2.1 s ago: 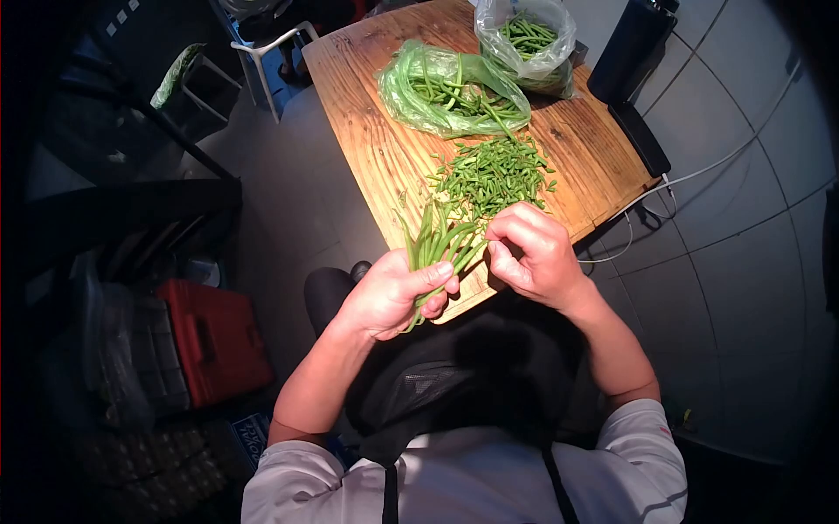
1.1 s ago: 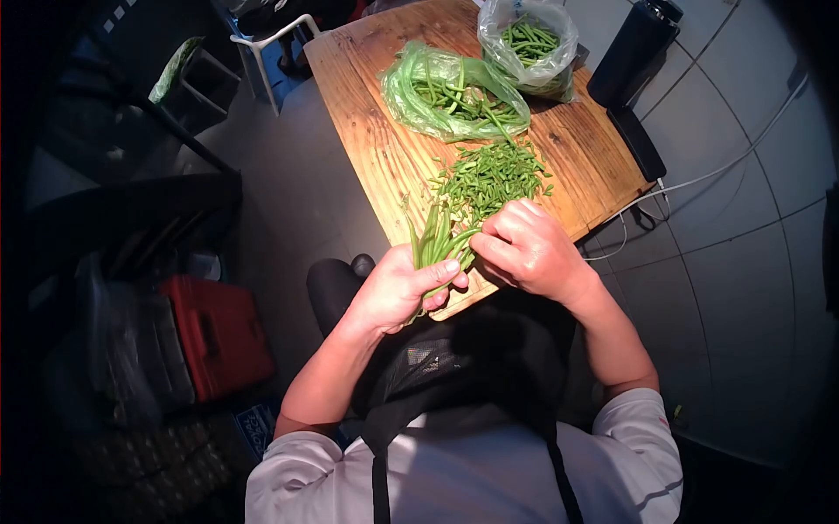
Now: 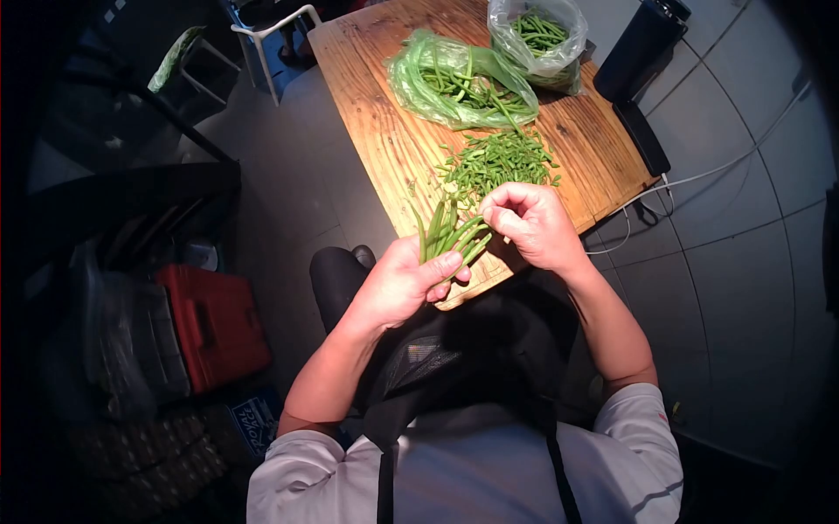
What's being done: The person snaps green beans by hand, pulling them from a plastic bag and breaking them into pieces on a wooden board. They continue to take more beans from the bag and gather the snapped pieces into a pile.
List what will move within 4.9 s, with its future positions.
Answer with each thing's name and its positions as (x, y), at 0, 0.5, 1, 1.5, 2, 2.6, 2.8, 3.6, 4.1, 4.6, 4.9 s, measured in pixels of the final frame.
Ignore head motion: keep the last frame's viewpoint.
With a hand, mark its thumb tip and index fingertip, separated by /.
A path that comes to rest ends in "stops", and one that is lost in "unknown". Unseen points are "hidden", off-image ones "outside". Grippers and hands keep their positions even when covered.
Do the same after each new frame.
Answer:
left hand: (459, 253)/(468, 252) (449, 250)/(456, 254) (457, 246)/(465, 244) (458, 255)/(464, 256) (472, 253)/(476, 256) (460, 240)/(475, 248) (459, 236)/(475, 253) (456, 236)/(460, 256) stops
right hand: (486, 212)/(483, 219) (512, 181)/(508, 162) (491, 222)/(489, 216) (513, 185)/(514, 172) (478, 237)/(471, 225) (489, 234)/(486, 225) (484, 230)/(484, 225) (503, 202)/(494, 192) (492, 219)/(471, 204) (491, 213)/(482, 202) (504, 165)/(498, 159)

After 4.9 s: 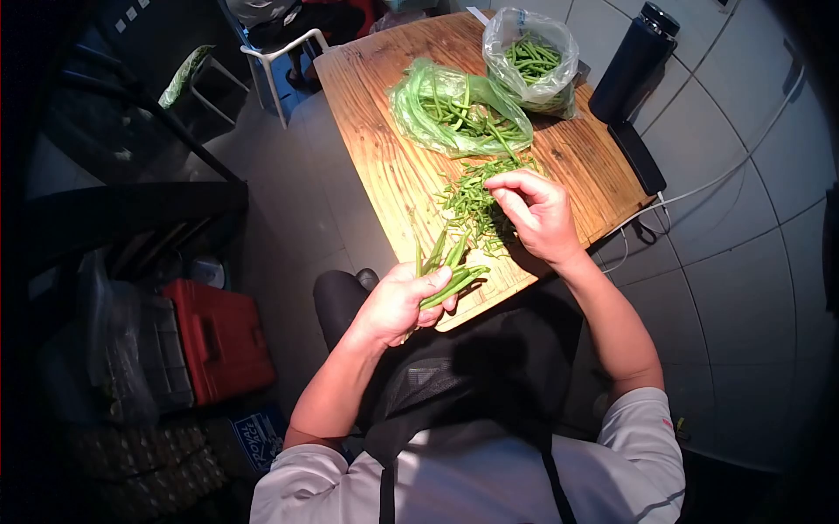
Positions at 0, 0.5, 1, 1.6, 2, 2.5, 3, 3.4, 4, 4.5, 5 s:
bunch of green beans: (442, 271) (439, 268) (442, 272) (457, 270) (460, 278) (457, 283) (451, 280) (454, 280) (466, 283) (470, 290) (446, 268)
left hand: (447, 265)/(452, 285) (439, 262)/(463, 275) (443, 266)/(461, 277) (462, 270)/(465, 292) (462, 281)/(468, 295) (461, 278)/(463, 299) (456, 274)/(460, 295) (466, 275)/(467, 298) (473, 283)/(474, 307) (475, 290)/(472, 316) (448, 264)/(462, 279)
right hand: (497, 192)/(491, 187) (486, 246)/(470, 230) (490, 210)/(483, 209) (479, 254)/(462, 234) (472, 241)/(469, 237) (482, 258)/(468, 242) (488, 204)/(486, 186) (473, 275)/(471, 264) (487, 228)/(466, 210) (478, 267)/(474, 262) (503, 194)/(499, 175)

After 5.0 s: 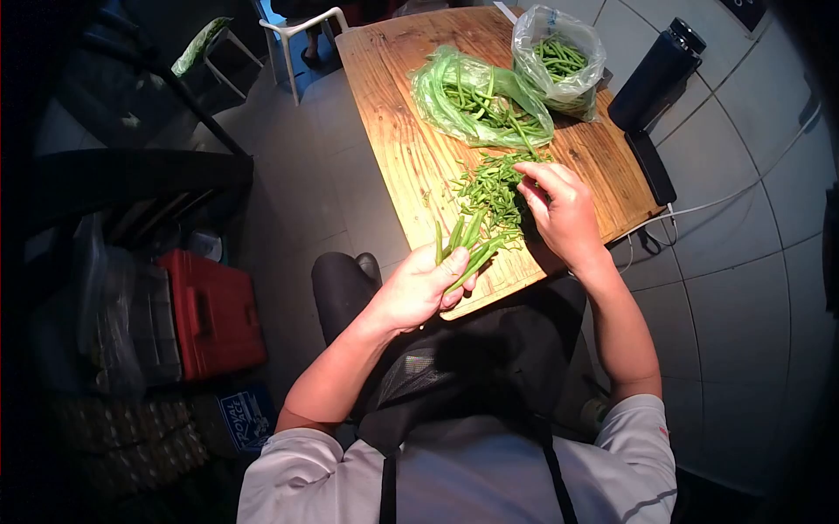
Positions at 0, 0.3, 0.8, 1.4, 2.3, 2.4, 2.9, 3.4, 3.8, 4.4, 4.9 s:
bunch of green beans: (461, 254) (461, 252) (467, 264) (471, 278) (496, 260) (503, 249) (484, 212) (469, 213) (485, 228) (479, 233) (480, 238)
left hand: (464, 250)/(476, 268) (461, 237)/(482, 244) (460, 247)/(493, 263) (498, 286)/(501, 294) (507, 267)/(517, 279) (477, 222)/(529, 236) (500, 218)/(508, 192) (481, 214)/(497, 217) (487, 227)/(506, 233) (492, 247)/(503, 237) (492, 251)/(505, 249)
right hand: (523, 186)/(521, 166) (492, 245)/(504, 178) (478, 260)/(462, 208) (490, 279)/(467, 241) (513, 234)/(515, 227) (532, 212)/(523, 216) (517, 215)/(506, 210) (513, 220)/(523, 195) (497, 212)/(500, 176) (500, 223)/(502, 182) (500, 229)/(493, 199)

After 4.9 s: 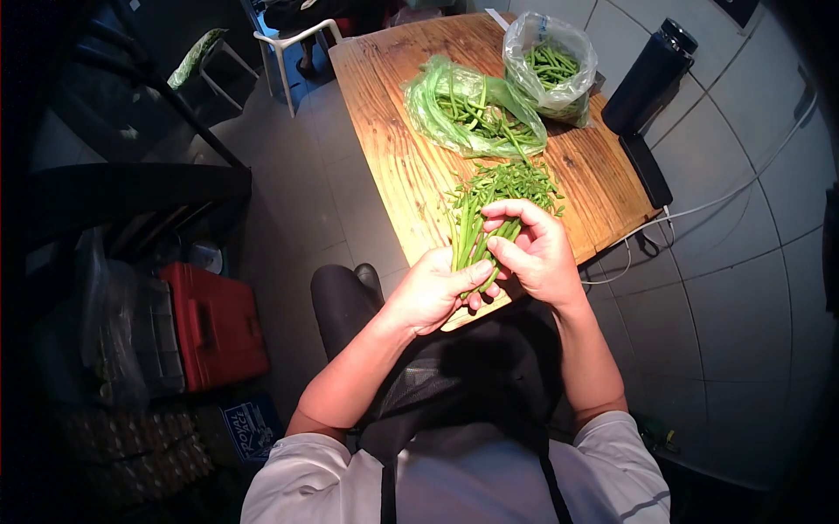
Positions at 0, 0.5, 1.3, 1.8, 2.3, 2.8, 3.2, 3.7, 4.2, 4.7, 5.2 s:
bunch of green beans: (475, 250) (468, 240) (468, 250) (482, 253) (486, 254) (472, 257) (463, 253) (463, 250) (464, 260) (449, 240) (454, 241)
left hand: (487, 263)/(500, 260) (473, 251)/(484, 242) (481, 266)/(488, 277) (488, 270)/(498, 275) (489, 270)/(498, 277) (485, 273)/(492, 276) (475, 264)/(483, 276) (466, 264)/(474, 273) (466, 271)/(476, 277) (450, 252)/(458, 261) (454, 253)/(460, 252)
right hand: (494, 241)/(486, 212) (491, 239)/(491, 196) (500, 246)/(491, 231) (505, 208)/(499, 188) (506, 207)/(513, 175) (491, 258)/(487, 247) (479, 245)/(481, 240) (503, 204)/(494, 193) (485, 247)/(479, 243) (509, 191)/(504, 177) (501, 232)/(490, 220)

